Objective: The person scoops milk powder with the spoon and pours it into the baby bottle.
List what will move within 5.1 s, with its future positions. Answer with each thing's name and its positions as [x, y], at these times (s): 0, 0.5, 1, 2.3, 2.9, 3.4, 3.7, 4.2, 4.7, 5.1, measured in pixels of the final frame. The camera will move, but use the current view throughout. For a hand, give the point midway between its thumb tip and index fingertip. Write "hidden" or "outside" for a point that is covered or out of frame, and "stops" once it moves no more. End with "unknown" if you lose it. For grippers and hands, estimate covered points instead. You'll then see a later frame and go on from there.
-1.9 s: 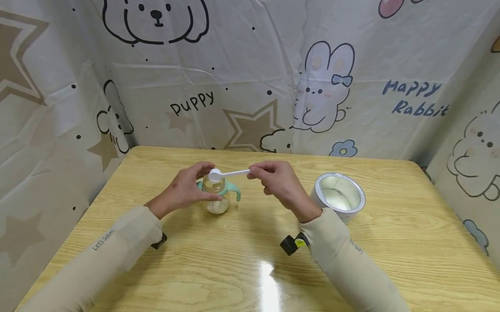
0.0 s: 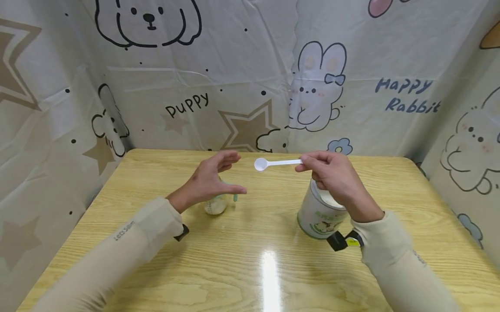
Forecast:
white plastic measuring spoon: [277, 163] [294, 163] [308, 167] [348, 181] [344, 191] [342, 194] [337, 192] [328, 189] [326, 190] [330, 190]
left hand: [242, 172] [252, 172] [267, 177] [300, 189] [319, 192] [325, 192] stops
right hand: [298, 159] [315, 160] [327, 164] [364, 172] [353, 179] [340, 180] [334, 179] [322, 183] [320, 186] [329, 182]

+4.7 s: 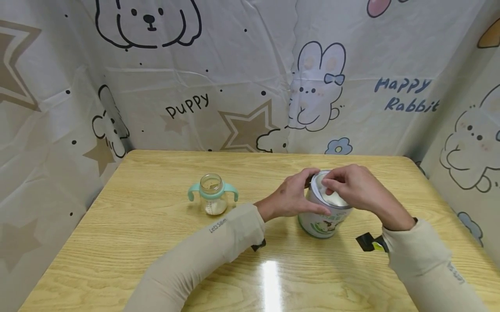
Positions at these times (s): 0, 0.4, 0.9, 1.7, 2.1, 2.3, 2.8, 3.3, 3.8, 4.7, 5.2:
white plastic measuring spoon: [327, 189] [331, 190] [337, 185] [347, 187] [347, 185] [349, 182] [351, 179] [350, 176] [342, 171] [321, 167] [310, 163]
left hand: [324, 191] [325, 191] [324, 191] [323, 191] [320, 190] [313, 187] [294, 184] [282, 180] [271, 176] [253, 174] [239, 168]
right hand: [320, 185] [330, 181] [351, 173] [364, 178] [364, 176] [368, 174] [370, 172] [368, 168] [361, 163] [340, 158] [329, 155]

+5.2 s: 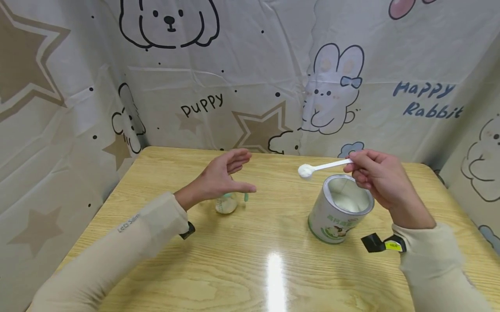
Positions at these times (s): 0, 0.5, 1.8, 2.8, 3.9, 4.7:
white plastic measuring spoon: [323, 166] [312, 163] [269, 163] [246, 166] [232, 179] [232, 179]
left hand: [251, 168] [239, 166] [225, 178] [227, 182] stops
right hand: [344, 158] [331, 154] [290, 155] [266, 160] [249, 172] [249, 175]

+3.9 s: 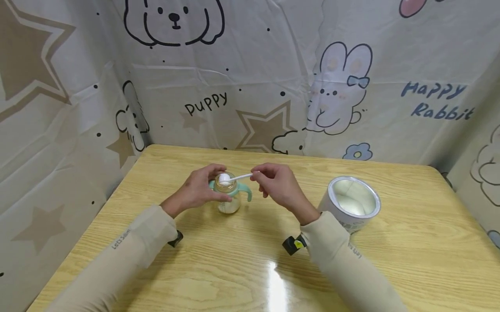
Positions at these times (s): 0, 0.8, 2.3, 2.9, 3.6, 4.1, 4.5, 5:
white plastic measuring spoon: [235, 179] [235, 179] [268, 168] [293, 165] [322, 167] [343, 169] [361, 172] [372, 180]
left hand: [230, 183] [230, 183] [239, 173] [253, 169] [273, 172] [290, 178] [303, 186] [316, 193]
right hand: [252, 173] [253, 175] [288, 164] [314, 162] [345, 165] [367, 169] [384, 172] [393, 173]

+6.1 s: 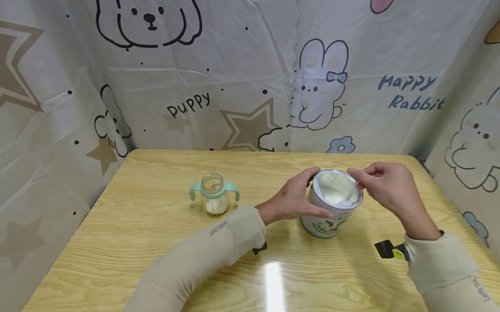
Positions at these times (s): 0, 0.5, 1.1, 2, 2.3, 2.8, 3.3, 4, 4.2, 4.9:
white plastic measuring spoon: [349, 195] [345, 193] [328, 189] [332, 192] [335, 190] [348, 186] [346, 185] [351, 179] [352, 176] [340, 166]
left hand: [327, 193] [327, 191] [326, 190] [326, 191] [327, 192] [326, 191] [326, 191] [317, 187] [311, 184] [285, 176]
right hand: [350, 177] [344, 176] [323, 183] [332, 186] [340, 179] [366, 175] [365, 177] [370, 172] [370, 169] [358, 160]

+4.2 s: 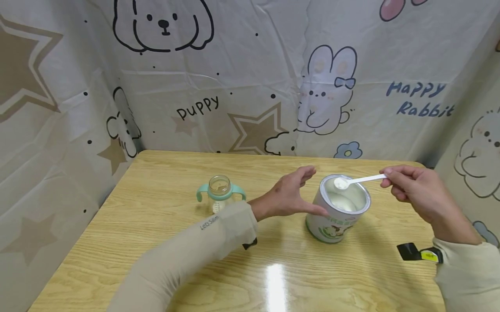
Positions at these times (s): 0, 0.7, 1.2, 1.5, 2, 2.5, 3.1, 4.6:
white plastic measuring spoon: [359, 180] [348, 171] [332, 165] [322, 163] [299, 165] [285, 166] [268, 166] [234, 176]
left hand: [318, 188] [293, 179] [275, 174] [264, 172] [247, 172] [236, 176] [228, 180] [226, 183]
right hand: [378, 174] [366, 165] [352, 160] [342, 158] [319, 159] [304, 158] [288, 159] [251, 168]

